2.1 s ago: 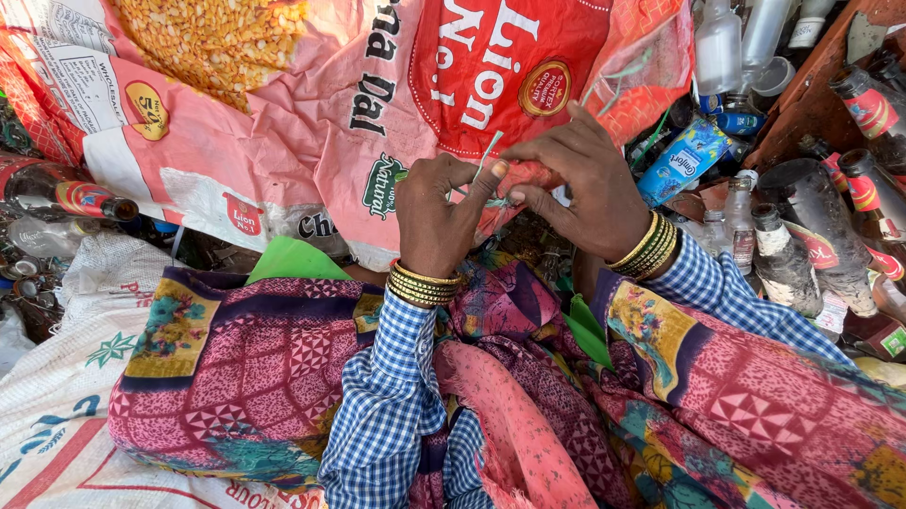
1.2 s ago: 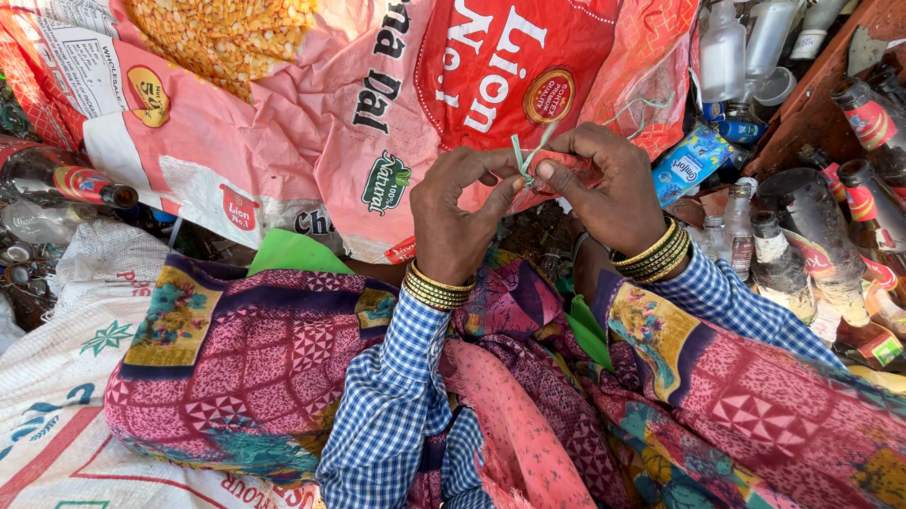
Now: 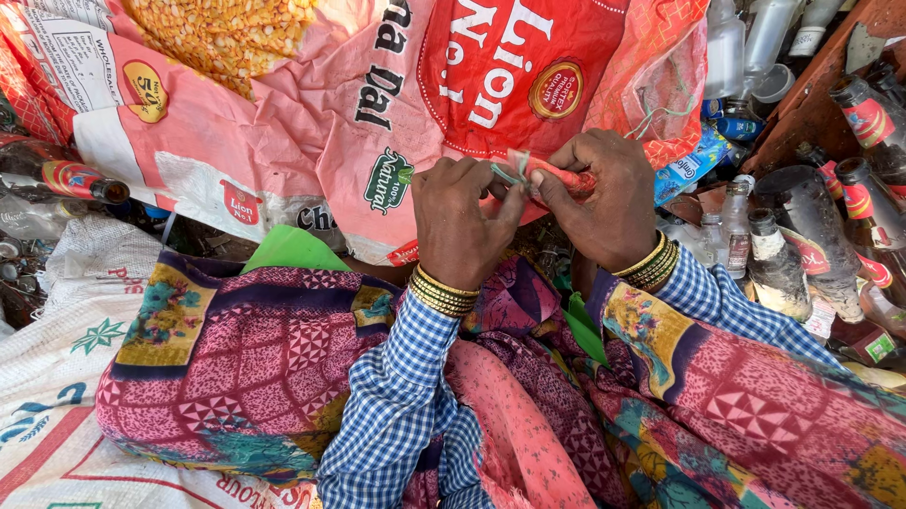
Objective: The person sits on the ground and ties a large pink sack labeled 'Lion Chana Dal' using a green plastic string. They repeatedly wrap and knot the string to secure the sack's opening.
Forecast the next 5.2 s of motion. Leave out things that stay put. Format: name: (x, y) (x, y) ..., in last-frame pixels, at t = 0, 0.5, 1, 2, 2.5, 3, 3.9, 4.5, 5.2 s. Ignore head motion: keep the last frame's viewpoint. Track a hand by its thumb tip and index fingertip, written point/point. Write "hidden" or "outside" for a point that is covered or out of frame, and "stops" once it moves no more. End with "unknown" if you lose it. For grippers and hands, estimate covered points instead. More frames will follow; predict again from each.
pink Lion Chana Dal sack: (382, 71) (383, 72) (378, 72) (378, 59) (374, 61) (377, 60) (367, 65) (348, 85) (354, 74)
green plastic string: (515, 174) (523, 161) (525, 151) (524, 153) (528, 171) (534, 158) (537, 159) (537, 159) (545, 162)
left hand: (519, 193)/(505, 191) (521, 181)/(512, 167) (515, 181)/(509, 167) (519, 182)/(513, 168) (504, 187)/(503, 179) (518, 191)/(514, 165) (539, 191)/(521, 178) (530, 193)/(530, 176) (540, 192)/(536, 169)
right hand: (535, 177)/(558, 177) (540, 164)/(556, 169) (535, 182)/(545, 178) (541, 183)/(552, 165) (548, 179)/(556, 163) (540, 180)/(551, 165) (569, 157)/(590, 123) (554, 162)/(547, 152) (560, 168)/(553, 157)

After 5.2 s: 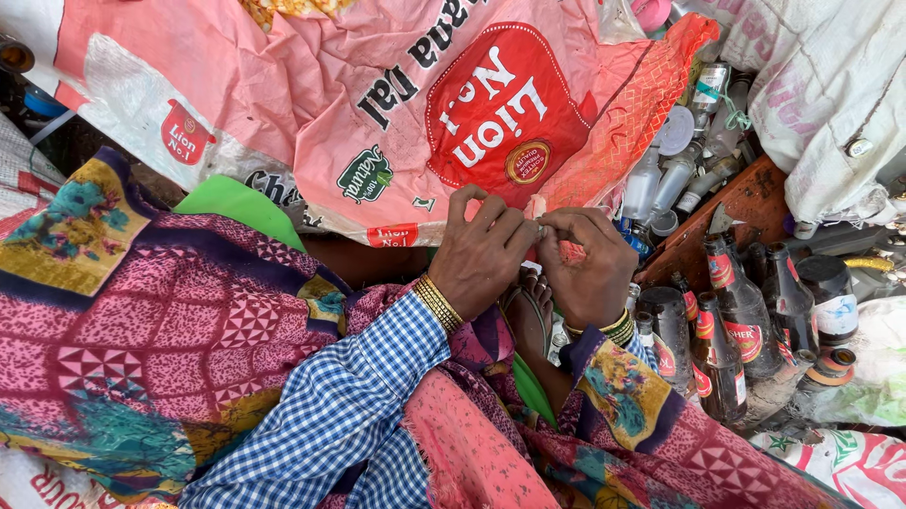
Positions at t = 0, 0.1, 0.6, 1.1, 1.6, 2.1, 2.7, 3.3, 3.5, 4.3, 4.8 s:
green plastic string: (539, 222) (542, 220) (556, 217) (547, 214) (552, 235) (544, 235) (534, 231) (543, 218) (542, 219) (532, 220) (533, 211)
right hand: (550, 231)/(548, 220) (560, 225)/(561, 213) (570, 223)/(565, 213) (576, 222)/(580, 216) (554, 235)/(554, 219) (559, 232)/(558, 223) (551, 233)/(549, 224) (570, 236)/(562, 217) (551, 232)/(552, 220) (538, 235)/(542, 222) (542, 235)/(543, 218)

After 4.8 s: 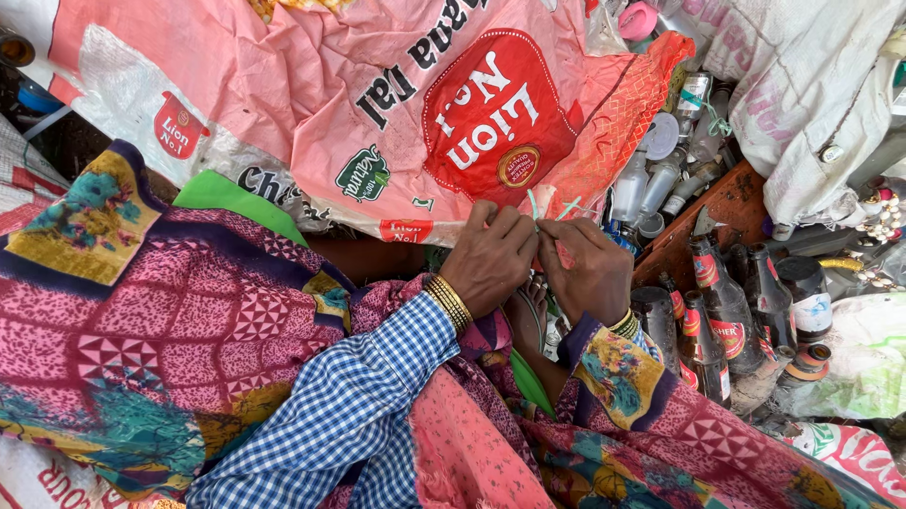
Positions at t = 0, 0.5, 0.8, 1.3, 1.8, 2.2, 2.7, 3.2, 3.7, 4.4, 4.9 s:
pink Lion Chana Dal sack: (402, 82) (412, 83) (416, 86) (417, 87) (453, 81) (451, 83) (448, 87) (447, 87) (432, 86) (432, 87) (413, 98)
green plastic string: (535, 213) (541, 224) (543, 214) (538, 215) (547, 214) (546, 216) (542, 225) (526, 203) (505, 220) (496, 213) (474, 216)
left hand: (526, 252)/(521, 240) (531, 242)/(529, 230) (530, 232)/(529, 224) (529, 235)/(535, 223) (530, 236)/(544, 211) (537, 222)/(541, 204) (527, 236)/(528, 224) (504, 222)/(501, 216) (494, 229)/(485, 229) (480, 229)/(473, 225) (460, 231)/(447, 227)
right hand: (544, 237)/(545, 220) (560, 227)/(557, 218) (565, 232)/(568, 220) (543, 230)/(565, 193) (556, 229)/(563, 214) (548, 229)/(554, 221) (549, 230)/(555, 220) (554, 231)/(578, 205) (516, 243)/(535, 210) (508, 238)/(514, 229) (480, 230)/(495, 226)

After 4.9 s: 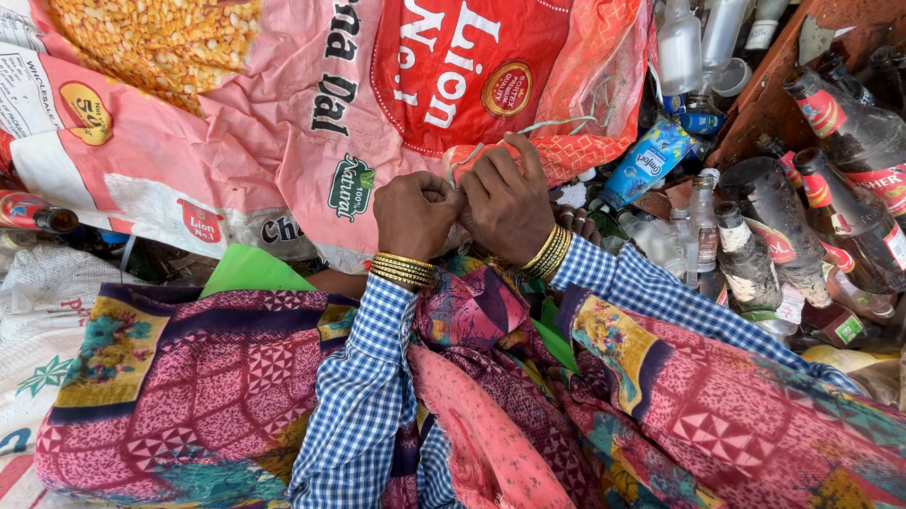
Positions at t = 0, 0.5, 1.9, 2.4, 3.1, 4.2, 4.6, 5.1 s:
pink Lion Chana Dal sack: (337, 82) (332, 76) (323, 84) (322, 83) (326, 75) (318, 77) (320, 74) (327, 70)
green plastic string: (456, 173) (451, 175) (469, 184) (468, 186) (469, 184) (466, 171) (469, 165) (477, 162)
left hand: (454, 191)/(442, 191) (454, 196)/(444, 200) (455, 194)/(449, 195) (460, 196)/(456, 191) (468, 193)/(461, 193) (468, 185)/(454, 184) (470, 190)/(465, 180) (477, 182)/(470, 179)
right hand: (460, 189)/(473, 179) (463, 197)/(464, 188) (480, 171)/(490, 158) (480, 171)/(490, 159) (479, 170)/(489, 164) (484, 157)/(495, 153) stops

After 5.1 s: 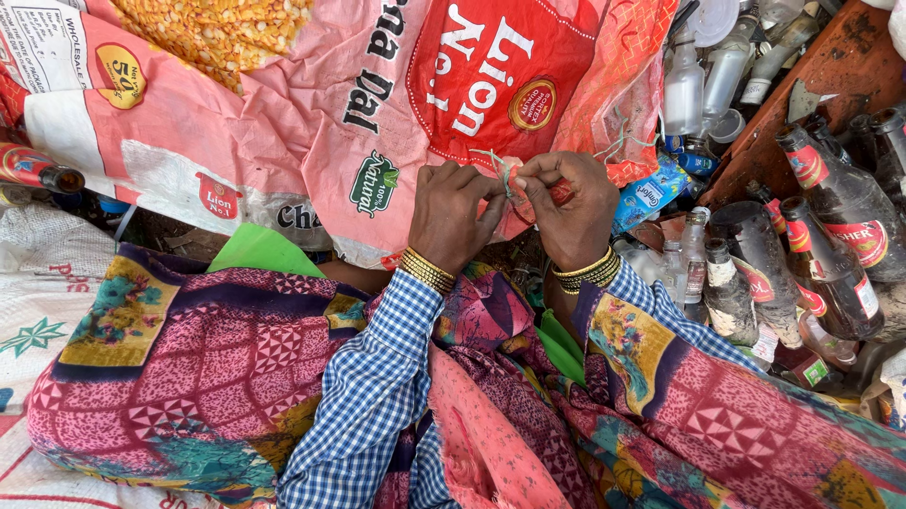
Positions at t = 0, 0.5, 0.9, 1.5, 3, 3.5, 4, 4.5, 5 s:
pink Lion Chana Dal sack: (374, 76) (370, 76) (370, 84) (365, 83) (329, 83) (315, 75) (313, 79) (334, 78) (330, 78)
green plastic string: (505, 178) (503, 167) (508, 181) (502, 180) (483, 196) (488, 201) (493, 206) (500, 192) (501, 194)
left hand: (502, 197)/(495, 194) (502, 190)/(494, 188) (497, 198)/(489, 192) (495, 187)/(485, 186) (478, 209)/(467, 200) (487, 227)/(477, 209) stops
right hand: (516, 178)/(526, 171) (510, 183)/(522, 173) (527, 175)/(538, 164) (507, 191)/(520, 160) (492, 203)/(492, 188) (491, 191)/(482, 172) (499, 199)/(497, 180) (508, 195)/(510, 177) (501, 196)/(507, 177)

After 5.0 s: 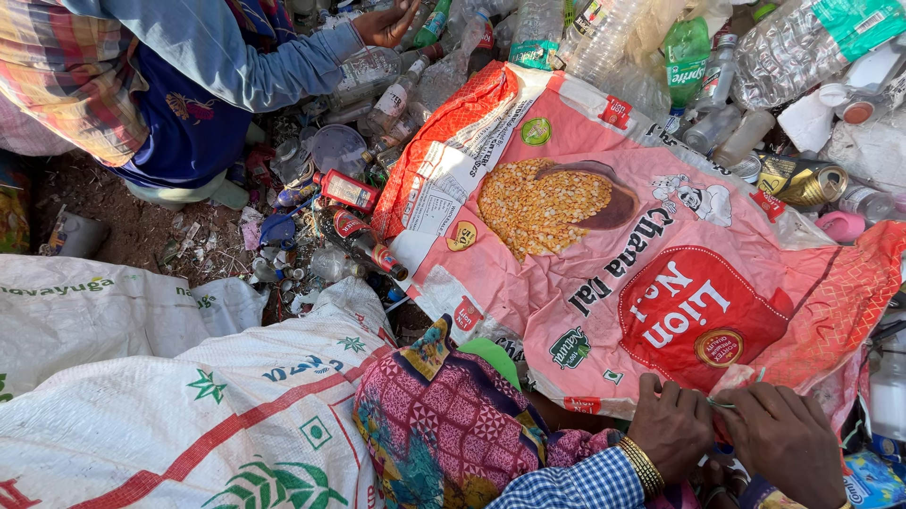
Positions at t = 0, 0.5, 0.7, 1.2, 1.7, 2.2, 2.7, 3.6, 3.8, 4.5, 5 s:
pink Lion Chana Dal sack: (606, 277) (602, 274) (599, 275) (600, 272) (606, 272) (621, 281) (630, 283) (620, 278) (612, 274) (623, 268) (681, 276)
green plastic string: (719, 406) (723, 396) (727, 397) (710, 397) (713, 399) (715, 402) (731, 415) (723, 398) (722, 397) (713, 417) (743, 380)
left hand: (702, 426)/(688, 413) (702, 418)/(698, 400) (702, 422)/(697, 403) (703, 409)/(686, 402) (700, 428)/(696, 413) (702, 412)/(686, 404) (708, 420)/(715, 411) (705, 412)/(708, 405) (713, 421)/(715, 407) (702, 440)/(716, 424) (726, 401)/(716, 391)
right hand: (719, 407)/(730, 394) (725, 404)/(731, 389) (718, 410)/(725, 393) (715, 403)/(718, 390) (720, 417)/(718, 398) (734, 405)/(729, 395) (737, 414)/(736, 404) (736, 408)/(728, 398) (728, 413)/(732, 404) (719, 422)/(723, 421) (761, 394)/(798, 345)

